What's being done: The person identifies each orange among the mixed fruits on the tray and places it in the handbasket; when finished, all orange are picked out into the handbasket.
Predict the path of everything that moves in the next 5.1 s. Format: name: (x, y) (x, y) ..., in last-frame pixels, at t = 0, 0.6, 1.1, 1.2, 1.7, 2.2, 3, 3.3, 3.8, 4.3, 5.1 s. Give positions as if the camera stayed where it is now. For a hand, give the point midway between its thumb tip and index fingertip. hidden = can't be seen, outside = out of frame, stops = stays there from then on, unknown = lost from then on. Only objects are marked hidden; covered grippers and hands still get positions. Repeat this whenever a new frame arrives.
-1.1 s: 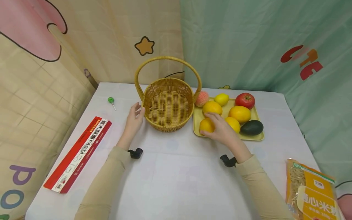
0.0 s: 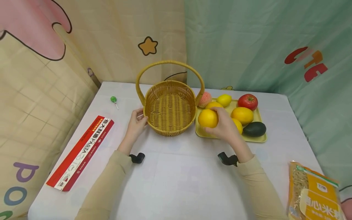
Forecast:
orange: (208, 119) (170, 108) (158, 105) stops
orange: (237, 126) (237, 126) (237, 126) (237, 126) (237, 126) (237, 126) (237, 126) (237, 126) (231, 127) (229, 127) (217, 121)
right hand: (206, 118) (168, 105) (156, 104) (155, 104) (154, 104) (165, 105) (221, 115) (229, 119) (234, 122) (231, 124) (219, 119)

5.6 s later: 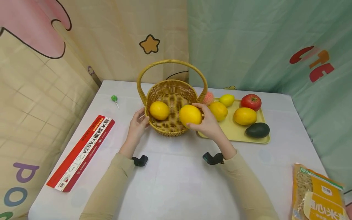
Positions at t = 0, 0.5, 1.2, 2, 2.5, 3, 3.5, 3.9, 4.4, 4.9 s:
orange: (190, 116) (169, 120) (161, 120) stops
right hand: (189, 114) (167, 118) (159, 119) (163, 116) (186, 112) (213, 110) (221, 107) (220, 107) (218, 107) (218, 108)

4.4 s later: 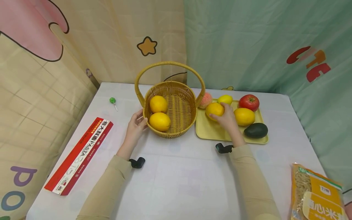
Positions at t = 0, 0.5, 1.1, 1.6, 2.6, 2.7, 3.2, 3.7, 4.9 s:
orange: (215, 112) (215, 112) (213, 111) (198, 109) (177, 106) stops
right hand: (216, 108) (216, 109) (215, 109) (198, 107) (176, 103) (176, 102) (174, 102) (175, 101) (218, 115)

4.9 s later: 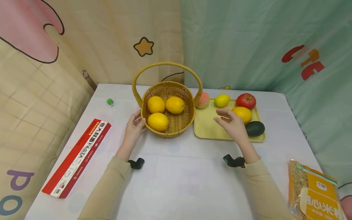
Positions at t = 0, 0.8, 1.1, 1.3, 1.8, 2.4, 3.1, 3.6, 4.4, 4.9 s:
orange: (241, 115) (240, 115) (240, 115) (239, 115) (238, 115) (235, 115) (204, 113) (183, 110) (176, 114) (176, 115)
right hand: (215, 114) (242, 111) (240, 112) (240, 113) (239, 115) (238, 115) (205, 112) (184, 108) (176, 113) (175, 115)

